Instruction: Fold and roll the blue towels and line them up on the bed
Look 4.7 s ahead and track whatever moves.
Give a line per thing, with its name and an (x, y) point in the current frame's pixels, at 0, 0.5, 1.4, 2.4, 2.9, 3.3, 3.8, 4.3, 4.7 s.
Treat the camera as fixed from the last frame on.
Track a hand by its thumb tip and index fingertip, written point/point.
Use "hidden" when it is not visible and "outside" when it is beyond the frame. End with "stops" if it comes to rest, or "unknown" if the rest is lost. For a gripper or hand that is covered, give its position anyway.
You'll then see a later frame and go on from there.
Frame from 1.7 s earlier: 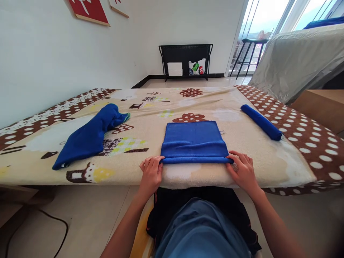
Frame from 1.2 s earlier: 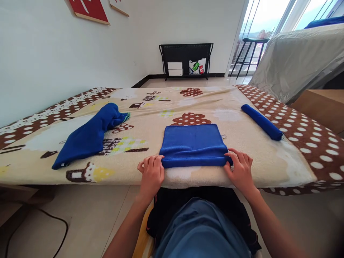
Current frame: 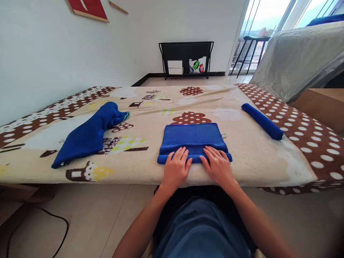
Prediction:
left hand: (190, 160)/(189, 151) (190, 159)/(190, 151) (163, 166)/(169, 157) (163, 164)/(170, 162) (187, 162)/(188, 154) (182, 162)/(184, 156) (177, 162)/(178, 156) (195, 159)/(196, 151) (181, 155)/(177, 150)
right hand: (203, 157)/(203, 150) (205, 157)/(204, 151) (225, 160)/(223, 153) (226, 161)/(221, 159) (207, 157)/(205, 152) (209, 158)/(208, 152) (211, 154)/(213, 148) (197, 156)/(194, 150) (209, 152)/(208, 147)

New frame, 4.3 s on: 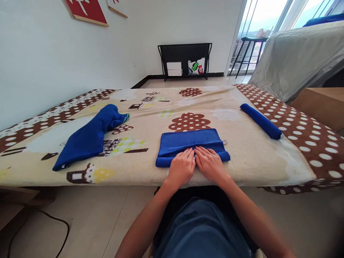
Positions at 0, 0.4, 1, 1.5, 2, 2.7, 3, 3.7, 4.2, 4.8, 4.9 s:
left hand: (195, 160)/(196, 152) (181, 156)/(177, 150) (186, 155)/(184, 148) (186, 156)/(186, 151) (174, 153)/(169, 148) (179, 148)/(175, 140) (182, 147)/(178, 140) (177, 140)/(171, 133) (177, 138)/(171, 132) (172, 140)/(172, 133) (171, 153)/(173, 148)
right hand: (197, 157)/(193, 151) (208, 152)/(207, 147) (203, 151)/(204, 146) (202, 151)/(202, 147) (210, 148)/(212, 143) (205, 144)/(206, 138) (203, 145)/(204, 138) (203, 138)/(210, 131) (205, 137)/(209, 130) (217, 138)/(218, 133) (227, 144)/(225, 138)

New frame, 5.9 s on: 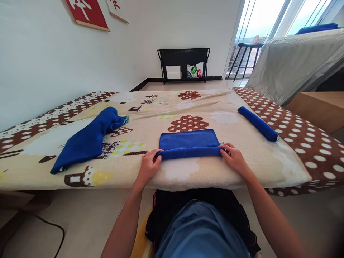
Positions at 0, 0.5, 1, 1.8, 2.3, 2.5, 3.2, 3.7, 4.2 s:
blue towel: (190, 145) (190, 144) (190, 145) (189, 145) (189, 144) (190, 146) (191, 153) stops
left hand: (160, 156)/(163, 152) (190, 161)/(191, 149) (179, 161)/(183, 149) (160, 159)/(164, 150) (161, 157)/(162, 151) (160, 159)/(162, 154) (184, 166)/(192, 158) (191, 166)/(194, 158) (177, 159)/(176, 153)
right hand: (221, 150)/(218, 148) (194, 160)/(189, 148) (205, 157)/(202, 147) (218, 153)/(215, 146) (219, 153)/(215, 146) (221, 156)/(217, 151) (207, 164)/(199, 156) (202, 165)/(196, 156) (213, 154)/(211, 150)

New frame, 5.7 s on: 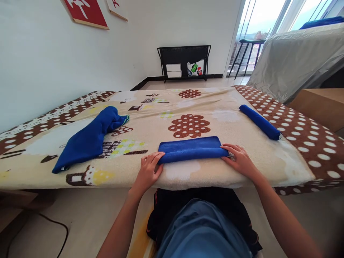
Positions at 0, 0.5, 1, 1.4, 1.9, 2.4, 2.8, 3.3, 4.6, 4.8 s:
blue towel: (191, 150) (191, 152) (192, 152) (191, 152) (192, 151) (191, 146) (191, 146) (191, 145) (221, 122) (212, 125)
left hand: (162, 164)/(166, 155) (160, 157)/(162, 150) (189, 161)/(191, 149) (172, 163)/(174, 151) (164, 160)/(163, 150) (165, 150)/(169, 142) (191, 151)/(193, 140) (178, 151)/(179, 141) (204, 171)/(203, 159) (211, 169)/(208, 160)
right hand: (224, 157)/(221, 148) (224, 151)/(222, 146) (199, 160)/(194, 148) (216, 159)/(213, 147) (223, 156)/(221, 147) (219, 145)/(216, 138) (194, 150)/(190, 140) (205, 149)/(202, 139) (211, 96)/(223, 94) (191, 97)/(207, 94)

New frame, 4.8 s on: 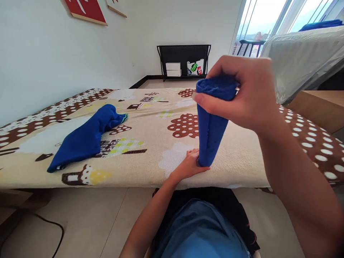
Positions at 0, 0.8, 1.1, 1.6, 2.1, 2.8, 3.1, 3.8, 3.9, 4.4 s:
blue towel: (213, 125) (242, 118) (261, 114) (253, 102) (259, 118) (261, 121) stops
pile of blue towels: (87, 137) (87, 137) (87, 137) (87, 137) (87, 137) (87, 137) (89, 136) (92, 135) (95, 134) (136, 148)
left hand: (210, 169)/(208, 160) (209, 167)/(206, 157) (208, 166)/(206, 158) (207, 165)/(206, 159) (206, 165)/(205, 158) (107, 147)/(94, 143) (98, 150)/(89, 152) (96, 147)/(91, 149) (97, 141)/(93, 142) (170, 144)/(168, 146)
right hand: (193, 96)/(210, 93) (243, 79)/(260, 80) (261, 79)/(281, 75) (259, 106)/(266, 100) (261, 135)/(267, 131) (269, 145)/(275, 138) (269, 146)/(275, 140) (269, 145)/(272, 142) (269, 145)/(273, 142) (209, 155)/(204, 150)

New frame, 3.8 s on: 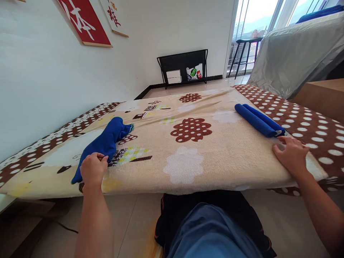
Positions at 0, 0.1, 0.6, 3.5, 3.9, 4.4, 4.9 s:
pile of blue towels: (103, 146) (106, 145) (140, 155) (91, 154) stops
blue towel with green trim: hidden hidden hidden (229, 140) (227, 142) (226, 146) (209, 147)
left hand: (107, 156)/(103, 158) (108, 151)/(104, 152) (173, 149)/(171, 151) unknown
right hand: (275, 143)/(279, 139) (276, 143)/(280, 139) (211, 157)/(206, 152) (212, 154)/(212, 150) (203, 153)/(203, 153) (194, 163)/(203, 159) (231, 127)/(238, 130)

